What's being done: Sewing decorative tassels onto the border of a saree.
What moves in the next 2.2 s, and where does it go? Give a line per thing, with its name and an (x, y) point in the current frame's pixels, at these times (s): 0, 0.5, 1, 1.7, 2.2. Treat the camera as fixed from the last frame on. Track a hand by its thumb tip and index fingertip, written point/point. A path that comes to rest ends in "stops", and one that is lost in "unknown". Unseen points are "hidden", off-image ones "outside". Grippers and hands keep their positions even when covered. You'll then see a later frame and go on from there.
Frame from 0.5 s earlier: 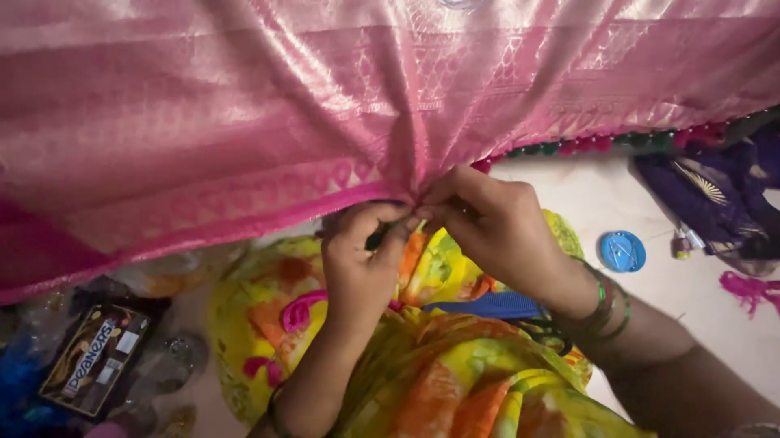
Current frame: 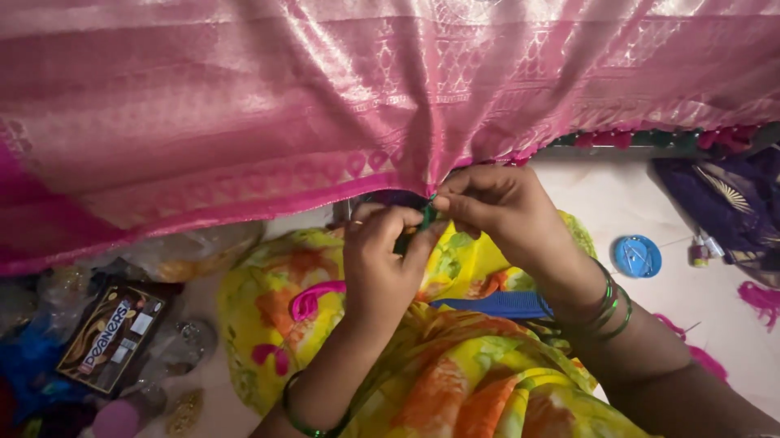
dark green thread tassel: (420, 220) (427, 207) (428, 205) (434, 213) hidden
left hand: (430, 224)/(416, 218) (425, 212)/(419, 205) (428, 220)/(420, 220) (444, 228)/(442, 217) (430, 220)/(426, 221)
right hand: (445, 204)/(439, 201) (449, 204)/(444, 200) (448, 202)/(448, 198) (478, 222)/(460, 211) (450, 221)/(439, 209)

